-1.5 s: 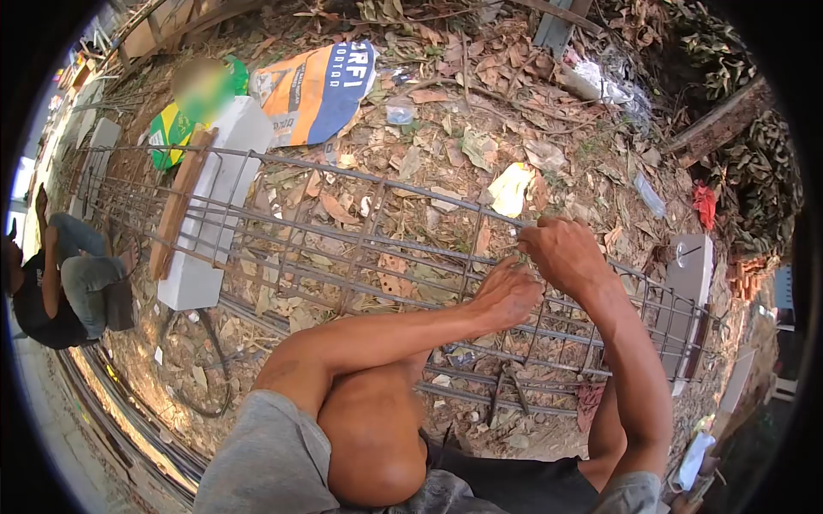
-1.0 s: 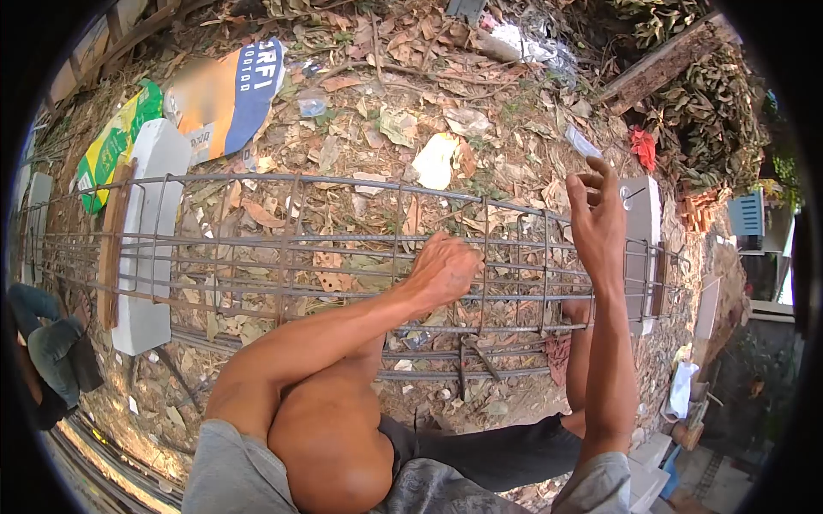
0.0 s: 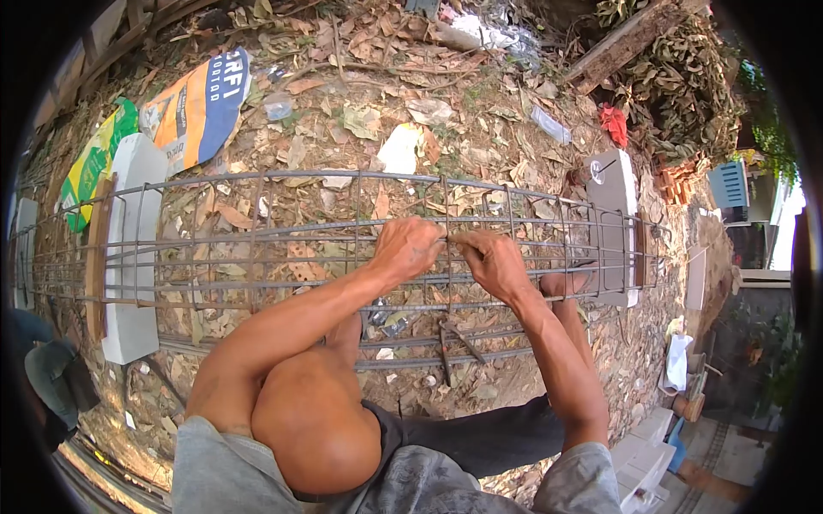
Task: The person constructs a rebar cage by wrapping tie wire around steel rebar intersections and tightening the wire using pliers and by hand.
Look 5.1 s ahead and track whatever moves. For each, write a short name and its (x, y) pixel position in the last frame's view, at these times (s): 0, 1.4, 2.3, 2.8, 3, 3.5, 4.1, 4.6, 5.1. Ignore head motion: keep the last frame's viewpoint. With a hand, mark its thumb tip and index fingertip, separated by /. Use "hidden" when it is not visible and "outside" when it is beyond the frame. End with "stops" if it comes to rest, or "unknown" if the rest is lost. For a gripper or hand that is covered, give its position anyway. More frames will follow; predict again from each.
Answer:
dark steel pincer pliers: (451, 342) (452, 348) (491, 331) (479, 238) (472, 238) (474, 240) (471, 235) (479, 246) (486, 239)
left hand: (440, 245)/(431, 243) (445, 250)/(440, 236) (441, 244)/(440, 236) (437, 244)/(432, 243) (434, 239)/(430, 242) (423, 238)/(428, 244) (421, 241)/(428, 244) (435, 239)/(431, 243) (425, 239)/(428, 243)
right hand: (465, 248)/(455, 239) (447, 368)/(469, 336) (520, 347)/(511, 323) (535, 245)/(495, 218) (524, 236)/(494, 220) (503, 252)/(522, 241) (519, 240)/(516, 206) (509, 279)/(525, 251) (540, 247)/(526, 209)

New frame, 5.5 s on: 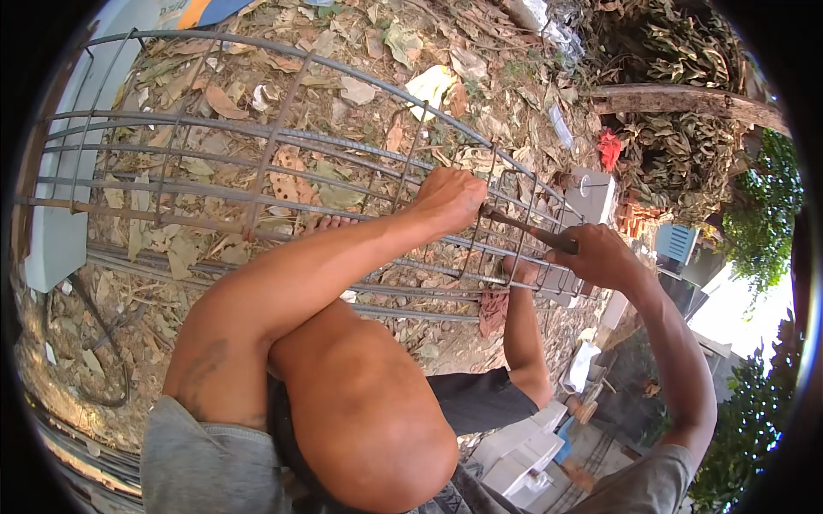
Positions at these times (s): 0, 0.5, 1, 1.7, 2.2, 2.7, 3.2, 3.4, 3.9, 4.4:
dark steel pincer pliers: (527, 229) (530, 231) (529, 224) (517, 249) (569, 327) (489, 253) (467, 270) stops
thin tie wire: (484, 206) (483, 205) (483, 204) (578, 242) (530, 18) (696, 254) (578, 366) (587, 377) (588, 418) (622, 403)
left hand: (461, 199)/(462, 203) (467, 201)/(464, 202) (461, 203)/(461, 203) (593, 208)/(580, 204) (515, 14)/(508, 27) (706, 261)/(685, 247) (595, 376)/(572, 368) (611, 374)/(587, 364) (592, 413)/(589, 386) (640, 370)/(630, 347)
right hand: (556, 252)/(566, 249) (557, 280)/(568, 274) (556, 244)/(575, 248) (545, 284)/(541, 270) (570, 368)/(568, 330) (518, 284)/(524, 275) (579, 370)/(564, 355) (586, 390)/(568, 379) (576, 443)/(585, 434) (615, 437)/(610, 423)

